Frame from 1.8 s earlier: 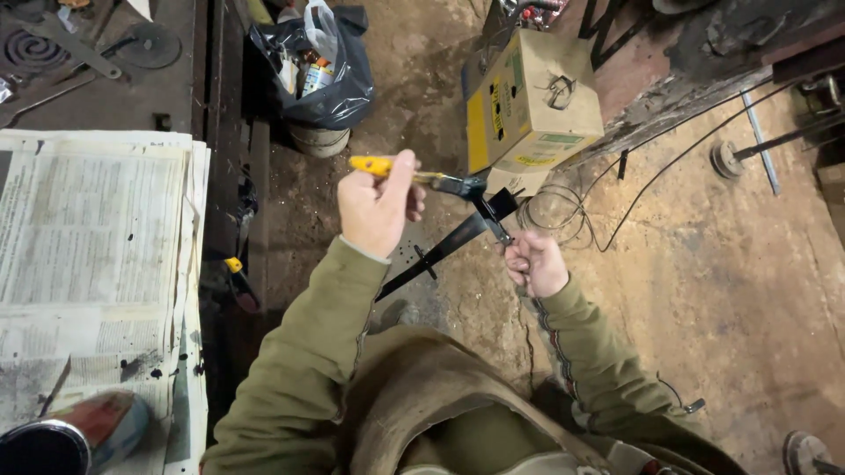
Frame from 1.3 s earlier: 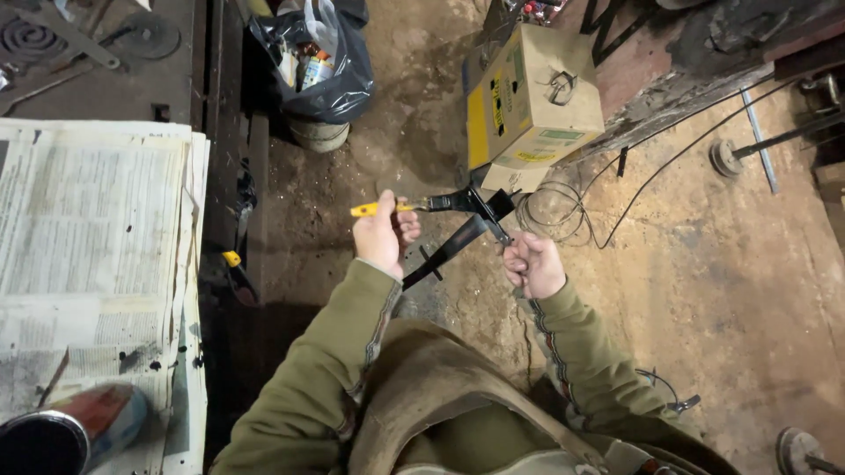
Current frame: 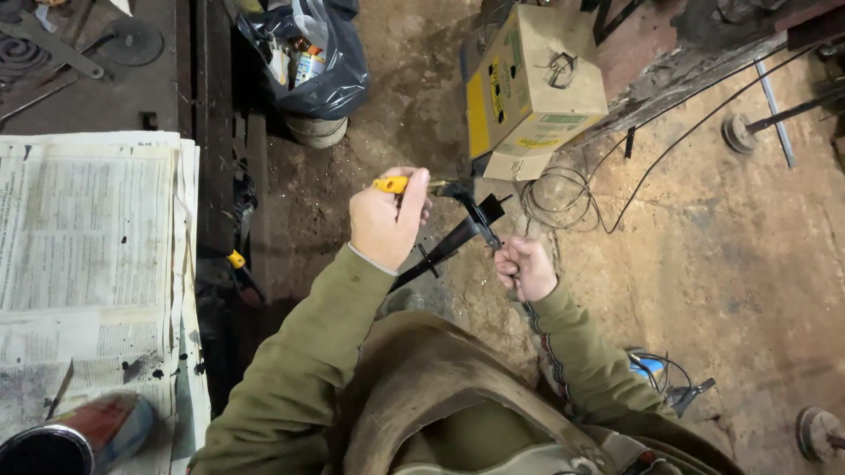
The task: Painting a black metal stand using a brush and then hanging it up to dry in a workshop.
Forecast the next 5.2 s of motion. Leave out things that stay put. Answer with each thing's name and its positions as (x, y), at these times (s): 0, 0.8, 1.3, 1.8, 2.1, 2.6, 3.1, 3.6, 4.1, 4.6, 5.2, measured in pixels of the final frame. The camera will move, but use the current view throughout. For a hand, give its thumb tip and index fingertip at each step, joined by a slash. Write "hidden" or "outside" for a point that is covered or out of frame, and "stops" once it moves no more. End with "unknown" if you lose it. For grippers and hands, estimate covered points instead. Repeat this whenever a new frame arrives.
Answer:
yellow-handled paintbrush: (425, 186) (442, 235) (425, 239) (418, 234) (412, 236) (414, 244) (438, 215) (416, 225) (413, 232) (416, 237) (409, 243)
black Y-shaped metal stand: (450, 243) (460, 230) (450, 221) (452, 214) (447, 215) (450, 227) (470, 228) (473, 216) (465, 211) (464, 213) (462, 221)
left hand: (416, 175)/(424, 179) (443, 234)/(442, 221) (414, 248)/(419, 232) (414, 247)/(422, 228) (407, 253)/(412, 233) (409, 252)/(412, 236) (442, 223)/(442, 214) (436, 228)/(430, 216) (425, 236)/(421, 225) (421, 243)/(418, 234) (419, 250)/(416, 239)
right hand: (520, 239)/(491, 255) (526, 227)/(501, 238) (552, 199)/(512, 222) (559, 187)/(514, 215) (549, 195)/(508, 223) (549, 207)/(517, 233) (555, 217)/(516, 245) (551, 216)/(505, 239) (547, 210)/(503, 235) (546, 211)/(499, 234) (557, 222)/(506, 240)

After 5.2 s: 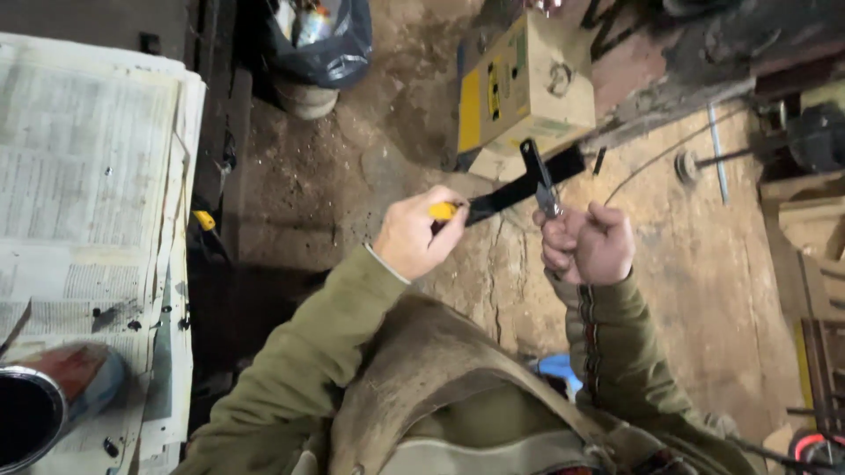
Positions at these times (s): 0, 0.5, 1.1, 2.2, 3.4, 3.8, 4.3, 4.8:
yellow-handled paintbrush: (458, 211) (455, 212) (429, 225) (436, 236) (428, 211) (447, 187) (461, 204) (433, 213)
black Y-shaped metal stand: (499, 199) (501, 198) (487, 209) (482, 211) (470, 222) (467, 227) (463, 232) (483, 212)
left hand: (468, 219)/(466, 208) (459, 218)/(456, 204) (434, 223)/(434, 214) (444, 236)/(444, 225) (446, 213)/(445, 206) (449, 195)/(453, 179) (451, 208)/(452, 197) (430, 218)/(430, 207)
right hand: (597, 208)/(539, 222) (610, 203)/(548, 220) (606, 206)/(544, 221) (601, 212)/(539, 225) (572, 223)/(520, 238) (554, 235)/(513, 253) (510, 245)/(479, 255) (497, 226)/(475, 240)

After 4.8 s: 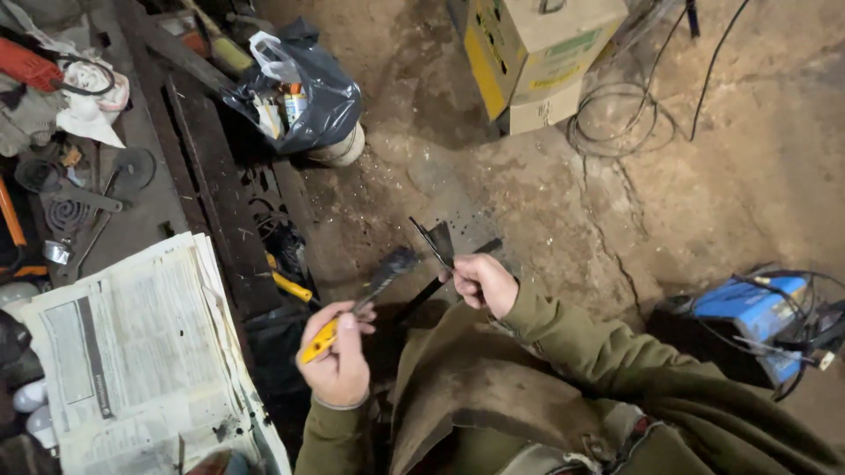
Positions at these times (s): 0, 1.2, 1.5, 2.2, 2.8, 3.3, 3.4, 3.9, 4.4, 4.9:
yellow-handled paintbrush: (357, 309) (408, 267) (397, 275) (400, 305) (356, 274) (368, 281) (360, 286) (364, 311) (354, 316) (301, 328)
black Y-shaped metal stand: (444, 253) (452, 228) (451, 232) (437, 248) (427, 270) (432, 280) (430, 282) (425, 281) (423, 279) (425, 265)
left hand: (352, 318)/(353, 303) (401, 276)/(400, 265) (399, 284)/(397, 273) (395, 311)/(394, 302) (350, 287)/(349, 272) (360, 289)/(366, 277) (357, 295)/(363, 285) (360, 315)/(366, 304) (349, 316)/(354, 306) (286, 334)/(296, 324)
right hand: (462, 262)/(447, 283) (466, 243)/(479, 260) (467, 245)/(479, 263) (470, 257)/(469, 273) (493, 268)/(461, 287) (510, 284)/(480, 302) (512, 285)/(482, 303) (500, 284)/(467, 299) (488, 282)/(456, 297) (445, 299)/(424, 297)

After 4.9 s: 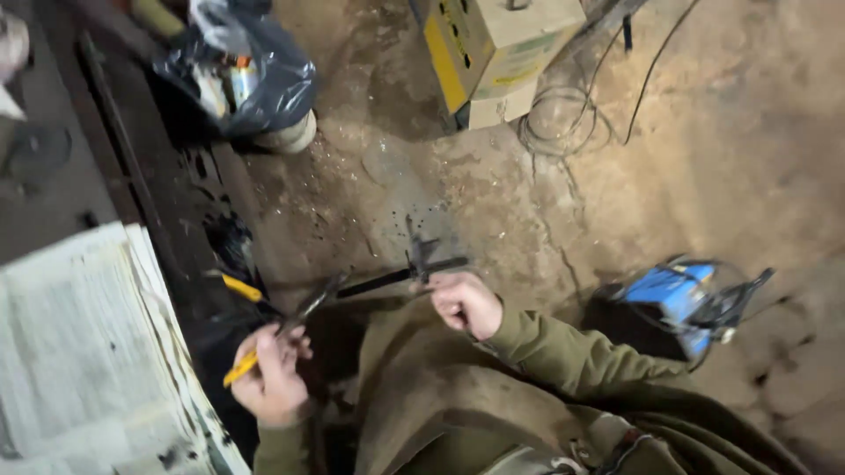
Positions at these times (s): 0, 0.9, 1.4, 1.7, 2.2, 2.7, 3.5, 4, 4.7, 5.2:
yellow-handled paintbrush: (284, 331) (268, 361) (268, 341) (274, 322) (315, 323) (428, 296) (385, 377) (363, 379) (372, 374) (375, 382)
black Y-shaped metal stand: (420, 260) (413, 240) (418, 230) (434, 197) (456, 176) (498, 219) (407, 279) (342, 283) (361, 305) (354, 296)
left hand: (267, 339)/(276, 327) (249, 369)/(254, 360) (249, 351)/(252, 339) (257, 327)/(263, 318) (299, 325)/(309, 318) (407, 301)/(422, 292) (364, 391)/(380, 374) (364, 391)/(369, 371) (365, 385)/(371, 366) (371, 396)/(379, 375)
right hand: (443, 295)/(417, 293) (444, 314)/(410, 298) (441, 268)/(446, 275) (451, 198)/(453, 218) (502, 160)/(519, 185) (551, 200)/(568, 206) (456, 263)/(484, 241) (398, 261)/(419, 235) (388, 266)/(417, 246) (386, 261)/(413, 240)

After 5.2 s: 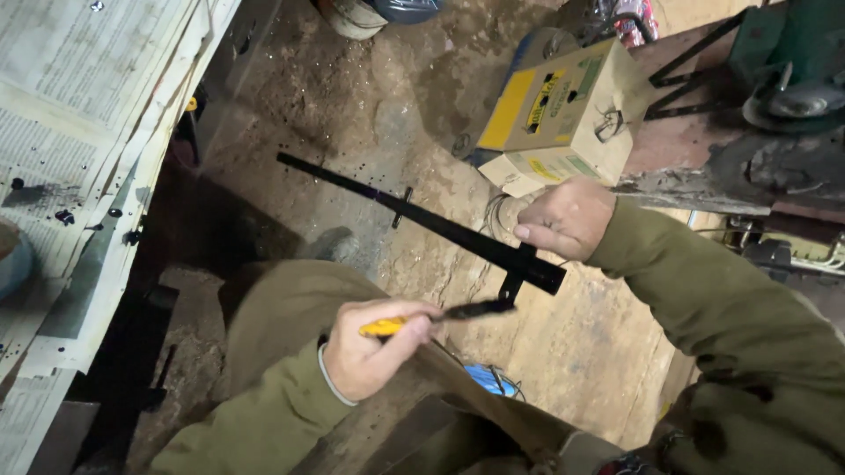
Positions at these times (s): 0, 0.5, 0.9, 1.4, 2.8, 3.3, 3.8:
yellow-handled paintbrush: (436, 317) (414, 294) (434, 299) (414, 300) hidden hidden hidden
black Y-shaped metal stand: (442, 227) (446, 200) (444, 206) (447, 226) (489, 200) (525, 222) (562, 260)
left hand: (426, 326)/(440, 313) (403, 304)/(420, 291) (410, 304)/(428, 290) (412, 317)/(425, 291) unknown
right hand: (522, 231)/(544, 235) (540, 201)/(556, 210) (546, 191)/(565, 199) (563, 232)/(558, 224) (563, 191)/(552, 204) (573, 243)/(551, 244) (602, 292)/(585, 293)

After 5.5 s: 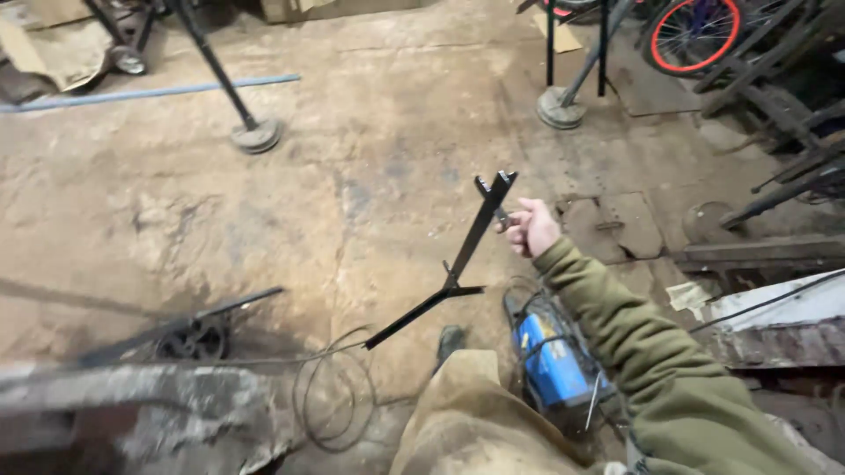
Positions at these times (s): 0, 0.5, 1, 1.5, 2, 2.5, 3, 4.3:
black Y-shaped metal stand: (470, 245) (489, 104) (503, 10) outside outside outside outside outside
right hand: (525, 198)/(500, 228) (527, 66)/(501, 97) outside/(519, 8) outside outside outside outside outside

